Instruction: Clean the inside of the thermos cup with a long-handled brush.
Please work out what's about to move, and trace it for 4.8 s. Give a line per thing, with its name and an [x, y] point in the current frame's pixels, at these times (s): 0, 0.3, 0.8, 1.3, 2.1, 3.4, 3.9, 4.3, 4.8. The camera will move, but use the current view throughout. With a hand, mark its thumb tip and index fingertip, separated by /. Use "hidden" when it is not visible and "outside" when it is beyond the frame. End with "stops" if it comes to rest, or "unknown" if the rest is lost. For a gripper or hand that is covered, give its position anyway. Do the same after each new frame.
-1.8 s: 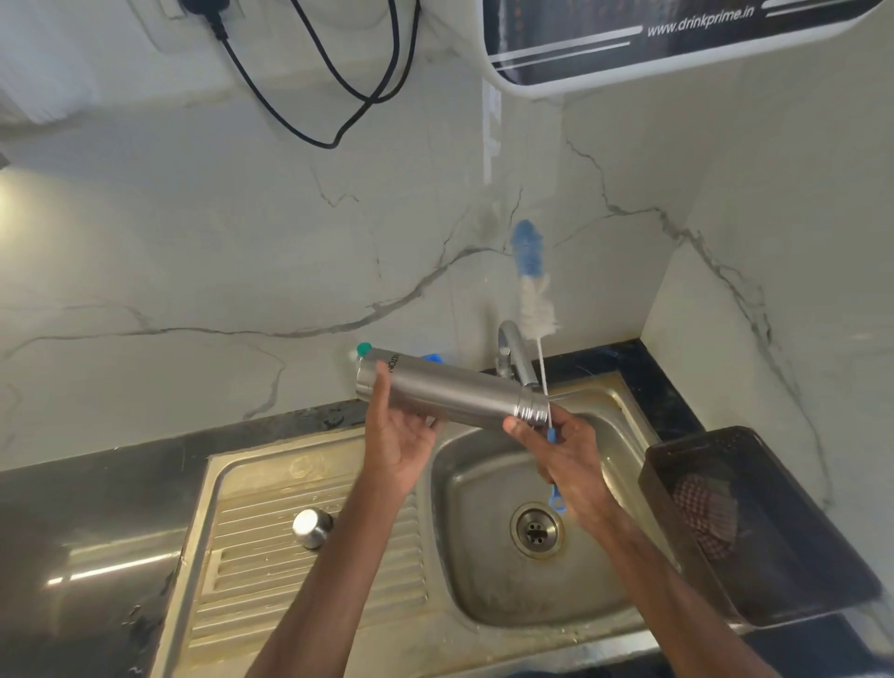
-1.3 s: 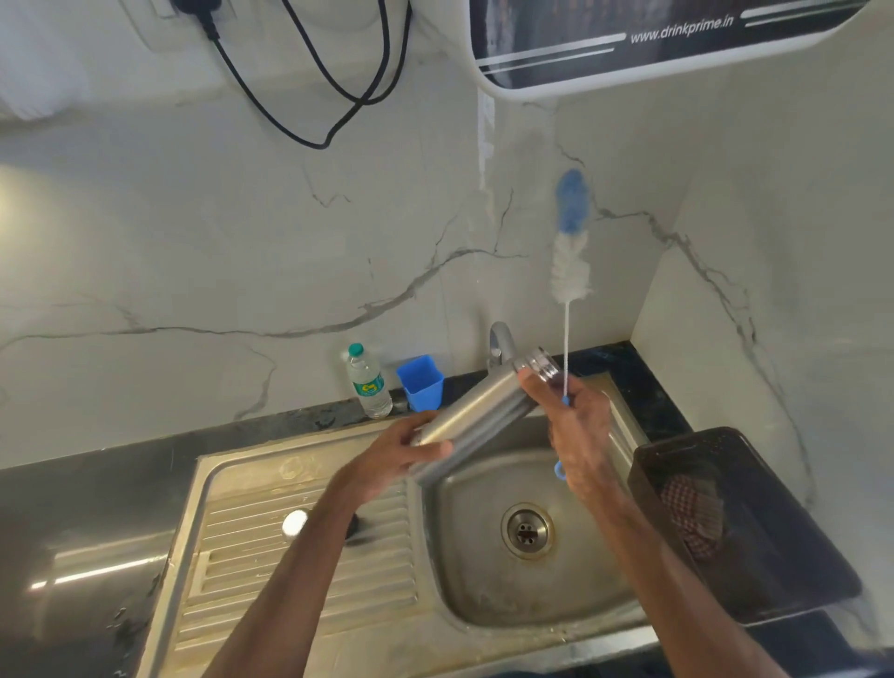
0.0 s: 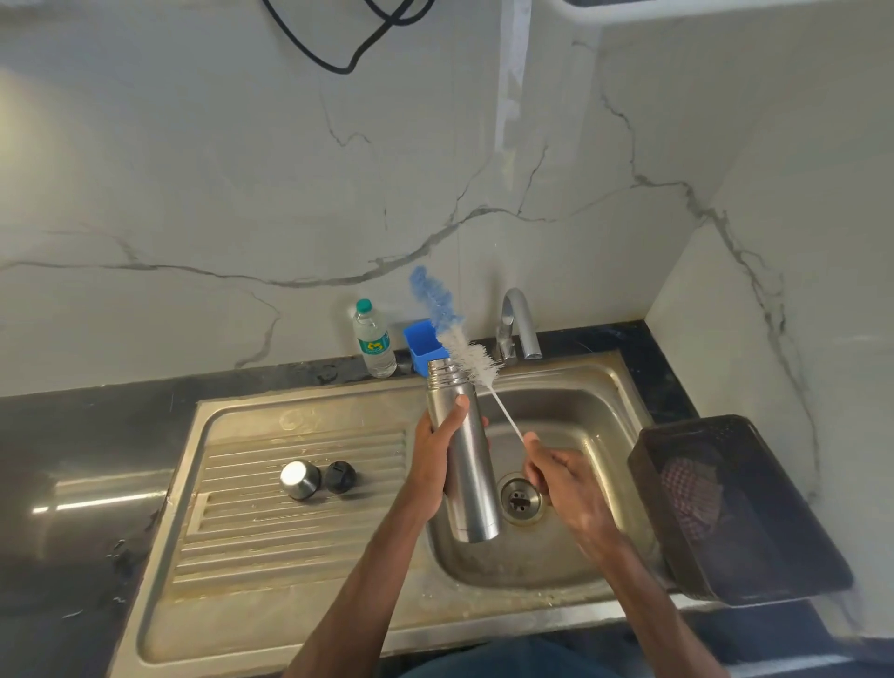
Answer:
stainless steel thermos flask: [462, 453] [464, 451] [461, 453] [459, 455] [443, 433] [450, 435] [447, 420] [456, 419] [455, 424]
blue and white bottle brush: [481, 372] [471, 356] [457, 359] [455, 355] [481, 382] [484, 376] [488, 399] [479, 344] [480, 346]
left hand: [471, 398]/[478, 409] [467, 394]/[477, 412] [466, 393]/[473, 410] [451, 393]/[471, 408] [424, 373]/[459, 385] [465, 389]/[458, 389] [443, 375]/[449, 374] [441, 368]/[465, 379] [468, 378]/[464, 382]
right hand: [528, 432]/[537, 489] [511, 417]/[529, 467] [503, 417]/[529, 465] [503, 410]/[530, 458] [519, 446]/[547, 499] [527, 433]/[560, 477] [531, 454]/[564, 500] [526, 405]/[553, 449] [523, 406]/[550, 456]

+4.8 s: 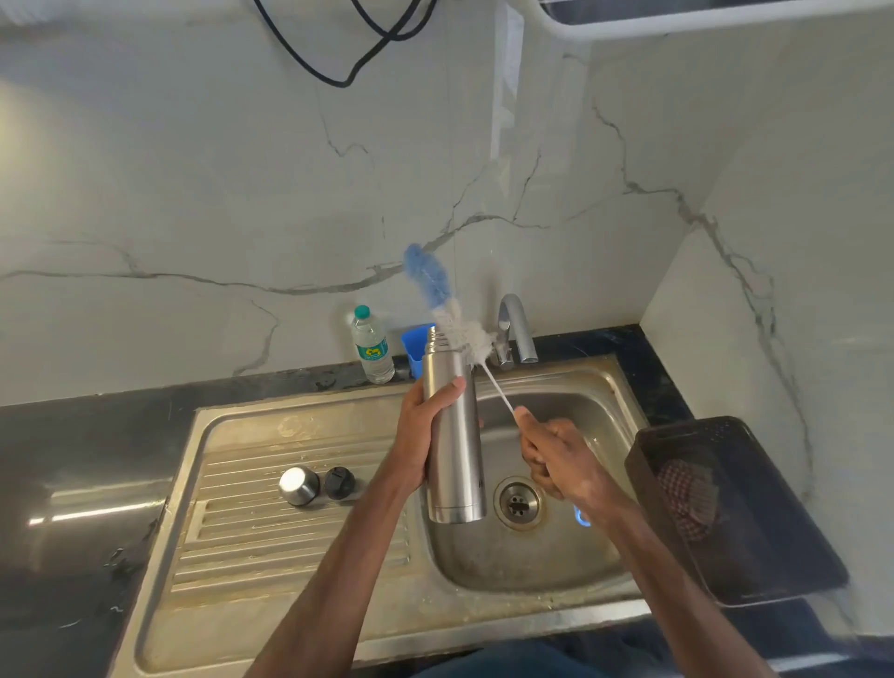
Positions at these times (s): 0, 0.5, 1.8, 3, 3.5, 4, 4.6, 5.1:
stainless steel thermos flask: [453, 428] [452, 426] [442, 420] [437, 437] [439, 448] [411, 420] [432, 428] [394, 423]
blue and white bottle brush: [476, 350] [482, 364] [472, 337] [485, 345] [493, 346] [489, 364] [440, 317] [344, 335]
left hand: [465, 382]/[461, 386] [436, 375]/[465, 378] [419, 365]/[459, 369] [439, 379]/[456, 358] [445, 384]/[461, 375] [382, 367]/[422, 372] [390, 409]/[418, 426] [420, 460]/[399, 410]
right hand: [520, 408]/[547, 457] [524, 425]/[552, 470] [512, 397]/[541, 446] [518, 407]/[545, 456] [527, 410]/[556, 461] [509, 438]/[511, 486] [434, 436]/[465, 404] [357, 428]/[408, 402]

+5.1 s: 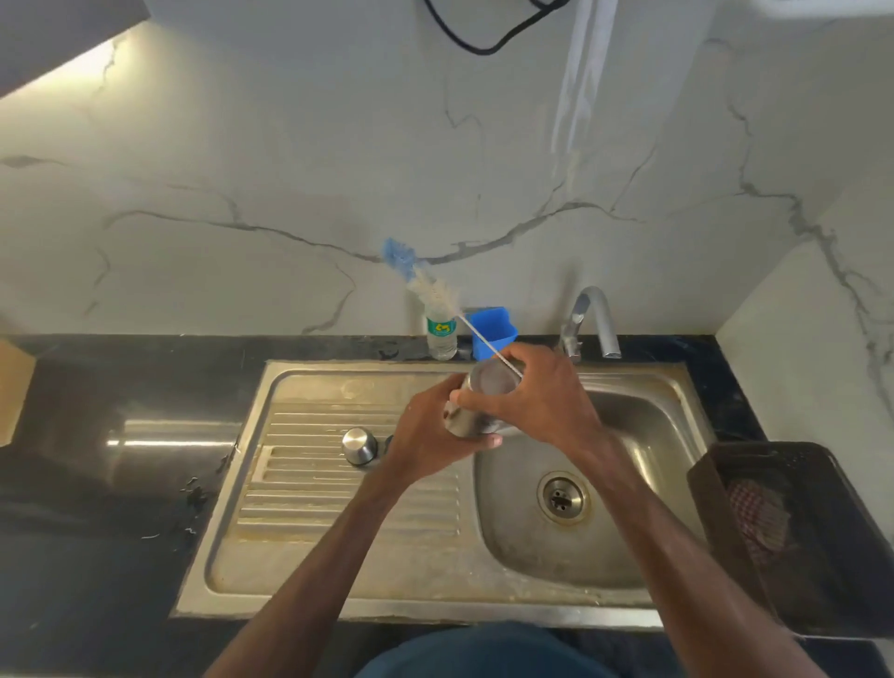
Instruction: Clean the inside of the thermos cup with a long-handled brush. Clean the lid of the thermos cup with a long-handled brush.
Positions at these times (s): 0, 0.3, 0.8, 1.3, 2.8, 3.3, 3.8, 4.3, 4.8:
stainless steel thermos flask: [479, 397] [443, 403] [435, 409] stops
blue and white bottle brush: [447, 305] [466, 312] [484, 340] [483, 336] [484, 349] [522, 383] [591, 384] [560, 362] [568, 375]
black thermos stopper lid: hidden hidden hidden hidden [397, 464] [486, 509] [583, 460] [536, 398] [542, 371]
left hand: [500, 437]/[480, 386] [462, 437]/[440, 396] [455, 442]/[430, 400] [453, 449]/[431, 405] [411, 483]/[397, 454] [504, 524]/[488, 491] [579, 468]/[574, 442] [537, 407]/[521, 390] [550, 376]/[533, 351]
right hand: [453, 396]/[498, 379] [484, 357]/[489, 386] [508, 385]/[500, 409] [513, 389]/[499, 411] [514, 410]/[500, 424] [561, 447]/[546, 461] [634, 457]/[616, 463] [608, 433]/[589, 438] [616, 439]/[636, 496]

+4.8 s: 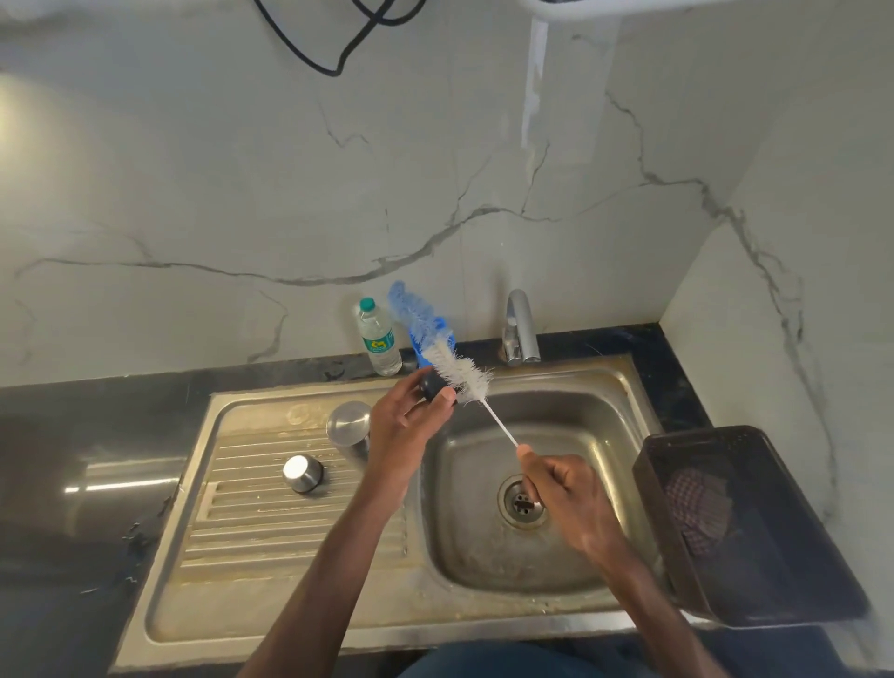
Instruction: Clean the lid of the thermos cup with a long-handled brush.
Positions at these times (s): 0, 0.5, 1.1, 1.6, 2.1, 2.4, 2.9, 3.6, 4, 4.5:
blue and white bottle brush: [474, 387] [476, 379] [470, 375] [470, 379] [478, 386] [480, 381] [475, 362] [469, 392] stops
black thermos stopper lid: [440, 387] [444, 380] [446, 375] [443, 373] [437, 362] [442, 365] [452, 373] [425, 353] [434, 366] [444, 378]
left hand: [453, 391]/[439, 366] [456, 389]/[448, 364] [461, 383]/[447, 355] [434, 362]/[446, 359] [428, 345]/[443, 351] [440, 344]/[450, 340] [452, 371]/[461, 353] [407, 342]/[433, 352] [423, 361]/[441, 374] [440, 358]/[456, 359]
right hand: [523, 448]/[546, 505] [517, 443]/[495, 474] [515, 432]/[506, 475] [515, 435]/[504, 479] [520, 436]/[510, 484] [521, 444]/[510, 490] [519, 422]/[508, 466] [524, 441]/[519, 484] [524, 439]/[524, 478] [524, 443]/[517, 481]

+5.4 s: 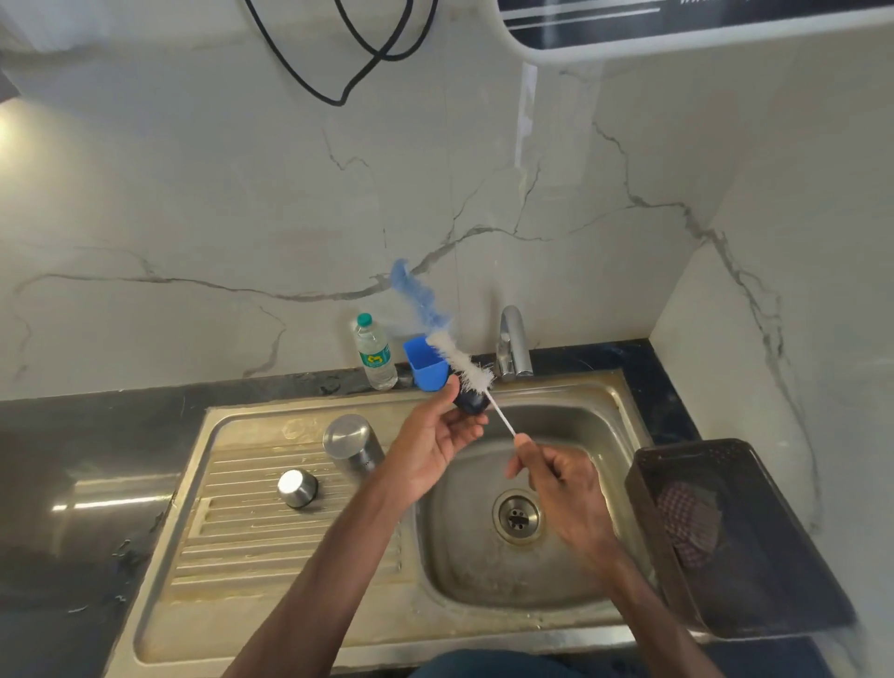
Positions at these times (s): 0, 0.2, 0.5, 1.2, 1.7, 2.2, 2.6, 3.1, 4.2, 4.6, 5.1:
blue and white bottle brush: [478, 380] [493, 407] [492, 394] [514, 373] [501, 374] [502, 360] [497, 361] [497, 378] [500, 355] [503, 381] [495, 374]
black thermos stopper lid: [468, 396] [454, 388] [469, 383] [483, 396] [464, 372] [479, 372] [480, 375] [453, 346] [482, 387] [455, 369] [451, 374]
left hand: [461, 384]/[476, 390] [446, 375]/[458, 379] [466, 373]/[479, 374] [465, 378]/[487, 374] [469, 366]/[469, 356] [483, 369]/[477, 358] [484, 371]/[478, 360] [459, 340]/[461, 331] [482, 383]/[492, 372] [469, 381]/[470, 364] [467, 378]/[470, 367]
right hand: [523, 438]/[513, 477] [541, 462]/[529, 501] [541, 446]/[534, 483] [545, 439]/[550, 489] [538, 441]/[542, 497] [536, 430]/[539, 487] [531, 427]/[537, 484] [535, 443]/[547, 499] [536, 422]/[549, 478] [537, 447]/[549, 506] [536, 433]/[532, 492]

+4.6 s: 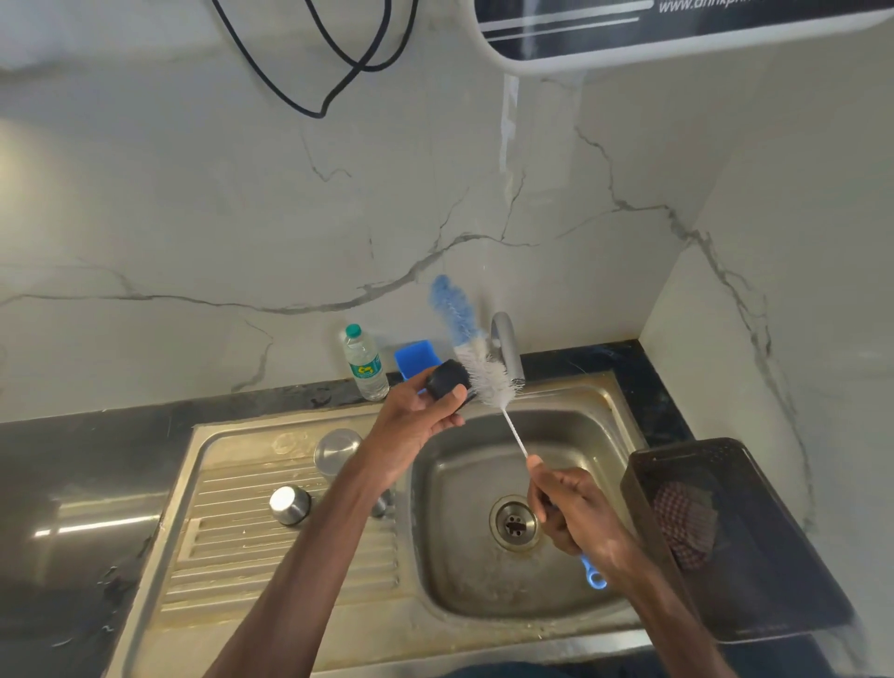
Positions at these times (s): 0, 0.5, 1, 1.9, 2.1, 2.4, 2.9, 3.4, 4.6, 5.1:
left hand: [461, 392]/[462, 374] [459, 389]/[461, 377] [459, 392]/[466, 381] [458, 382]/[461, 365] [469, 395]/[469, 371] [461, 382]/[459, 366] [471, 380]/[472, 377] [473, 392]/[467, 366] [470, 384]/[467, 373] [461, 374]/[466, 363]
right hand: [533, 457]/[546, 517] [530, 443]/[529, 504] [536, 448]/[540, 513] [525, 451]/[561, 508] [526, 448]/[559, 508] [523, 458]/[561, 513] [522, 446]/[556, 505] [526, 437]/[560, 499] [521, 443]/[554, 502] [529, 451]/[563, 510]

